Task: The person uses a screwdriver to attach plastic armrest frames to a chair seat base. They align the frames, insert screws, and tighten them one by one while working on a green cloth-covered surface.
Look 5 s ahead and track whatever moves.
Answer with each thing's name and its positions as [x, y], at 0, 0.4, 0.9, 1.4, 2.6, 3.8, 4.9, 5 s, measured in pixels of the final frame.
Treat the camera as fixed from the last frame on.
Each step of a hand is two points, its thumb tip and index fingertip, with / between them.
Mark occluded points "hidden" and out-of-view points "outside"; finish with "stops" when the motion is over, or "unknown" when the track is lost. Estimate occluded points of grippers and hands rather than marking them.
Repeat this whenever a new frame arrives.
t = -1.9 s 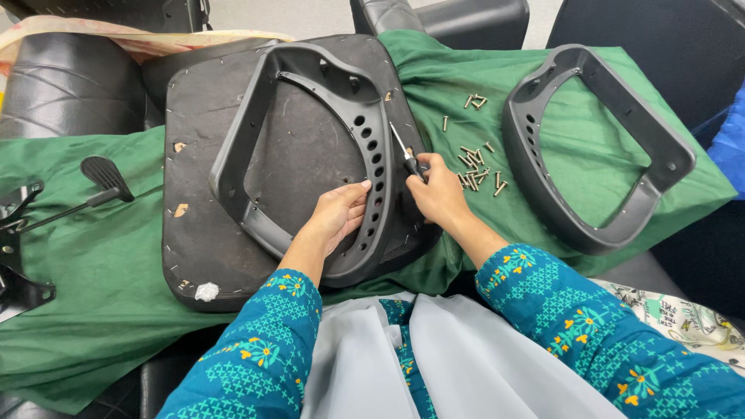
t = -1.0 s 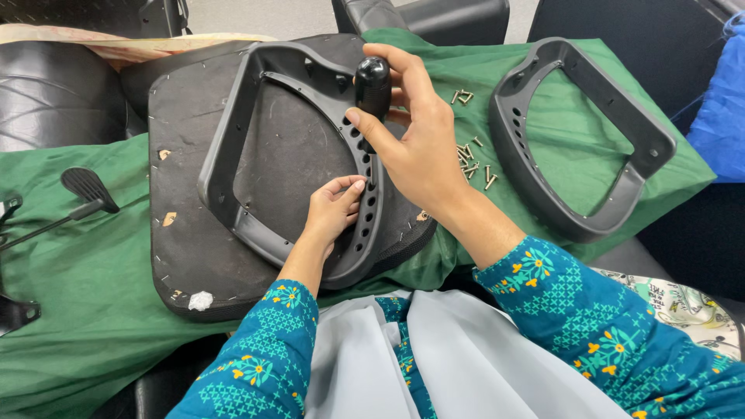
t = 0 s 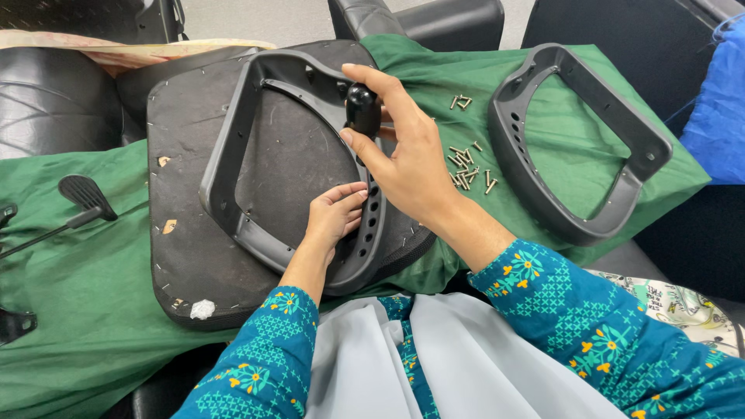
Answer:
black-handled screwdriver: [363, 119] [356, 121] [355, 120] [351, 107] [325, 115] [337, 107] [317, 122] [314, 120]
right hand: [346, 137]/[351, 70] [339, 139]/[342, 79] [337, 136]/[343, 78] [332, 120]/[329, 54] [315, 134]/[326, 81] [323, 124]/[327, 62] [294, 120]/[280, 81] [297, 116]/[275, 76]

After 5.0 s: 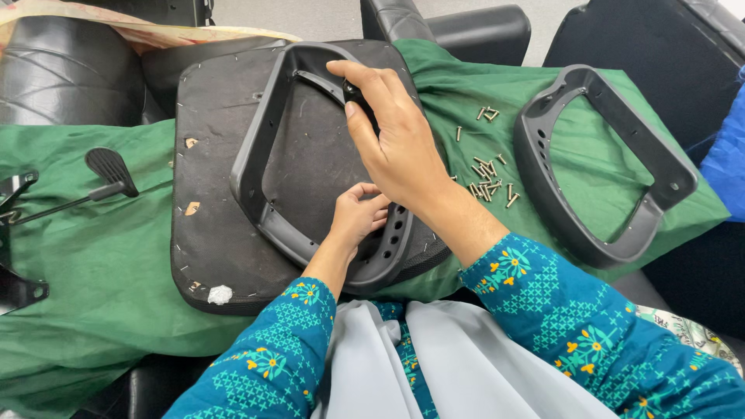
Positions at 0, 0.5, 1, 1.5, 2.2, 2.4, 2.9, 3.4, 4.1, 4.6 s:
black-handled screwdriver: [365, 114] [366, 115] [356, 129] [352, 123] [353, 117] [363, 114] [374, 104] [369, 108] [380, 122] [379, 115]
black plastic armrest frame: [322, 164] [323, 166] [328, 167] [327, 172] [328, 171] [331, 171] [330, 177] stops
left hand: [390, 192]/[385, 194] [394, 195]/[390, 193] [393, 199]/[391, 191] [393, 206]/[390, 198] [398, 208]/[390, 201] [399, 208]/[391, 201] [400, 206]/[392, 201] [399, 211]/[397, 202] stops
right hand: [349, 109]/[335, 69] [350, 107]/[334, 74] [336, 120]/[313, 88] [334, 115]/[310, 89] [331, 107]/[313, 90] [331, 109]/[320, 90] [353, 95]/[336, 74] [354, 106]/[337, 84] [352, 120]/[339, 102] [355, 113]/[340, 91]

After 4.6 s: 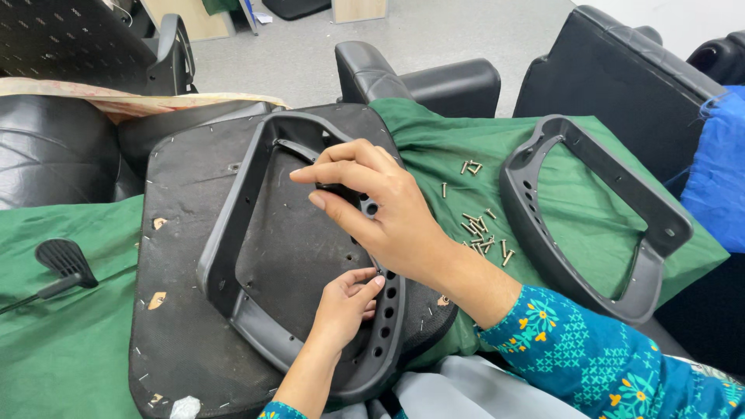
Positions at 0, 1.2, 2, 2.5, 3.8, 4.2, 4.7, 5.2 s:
black-handled screwdriver: [349, 200] [357, 209] [349, 214] [338, 223] [351, 232] [388, 247] [500, 218] [477, 214]
left hand: [381, 280]/[380, 274] [373, 279]/[372, 275] [373, 280]/[372, 275] [374, 278]/[371, 275] [408, 315]/[360, 287] [404, 302]/[360, 270] [408, 299]/[373, 265] [401, 325]/[365, 289]
right hand: [320, 200]/[300, 176] [338, 191]/[308, 164] [319, 220]/[301, 197] [309, 225]/[288, 202] [309, 239]/[307, 217] [369, 248]/[381, 208] [510, 224]/[506, 224] [477, 227]/[473, 214]

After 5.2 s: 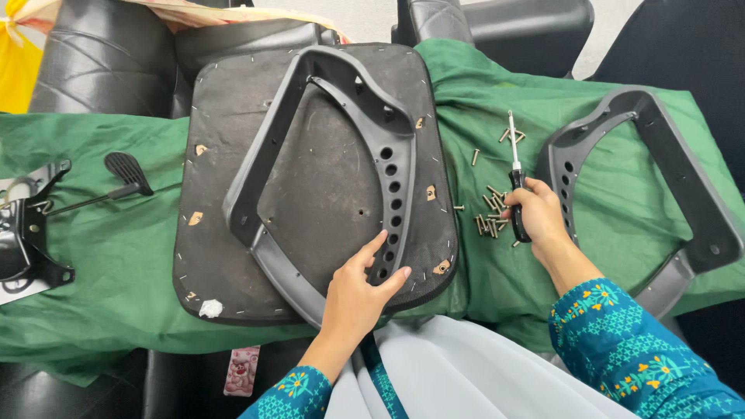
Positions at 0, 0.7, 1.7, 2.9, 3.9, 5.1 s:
black-handled screwdriver: [517, 180] [539, 219] [524, 205] [509, 183] [419, 201] [388, 241]
black plastic armrest frame: [326, 186] [317, 174] [318, 186] [316, 179] [346, 163] [347, 172]
left hand: [409, 272]/[383, 231] [406, 261]/[378, 218] [406, 264]/[373, 222] [398, 279]/[359, 262] [437, 273]/[399, 247] [420, 266]/[394, 252]
right hand: [512, 194]/[512, 180] [519, 217]/[519, 221] [512, 212]/[522, 210] [500, 195]/[498, 184] [425, 228]/[419, 209] [403, 255]/[391, 236]

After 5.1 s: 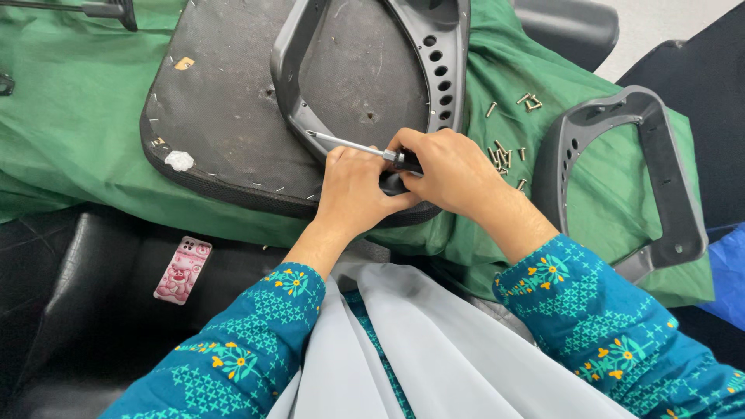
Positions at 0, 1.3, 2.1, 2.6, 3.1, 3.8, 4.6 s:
black-handled screwdriver: [393, 157] [437, 134] [484, 82] [477, 85] [450, 85] [427, 76] [440, 76]
black plastic armrest frame: [370, 77] [363, 59] stops
left hand: [415, 195]/[392, 176] [434, 178]/[404, 157] [424, 179]/[401, 160] [426, 179]/[401, 159] [425, 181]/[400, 161] [424, 185]/[399, 162] [421, 192]/[397, 169]
right hand: [405, 175]/[398, 153] [439, 167]/[436, 114] [490, 65]/[533, 3] [478, 70]/[518, 3] [446, 33]/outside [438, 10]/outside [434, 24]/outside

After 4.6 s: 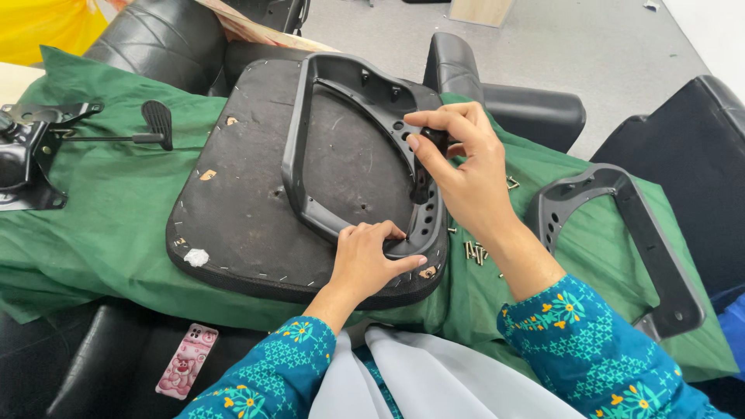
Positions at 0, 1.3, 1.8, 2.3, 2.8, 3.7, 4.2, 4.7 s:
left hand: [422, 262]/[399, 243] [414, 238]/[401, 239] stops
right hand: [415, 138]/[410, 119] [432, 141]/[420, 117] [444, 134]/[428, 114] [448, 132]/[433, 110] [433, 135]/[429, 121] [431, 137]/[413, 112] [429, 135]/[409, 115] [431, 142]/[410, 116]

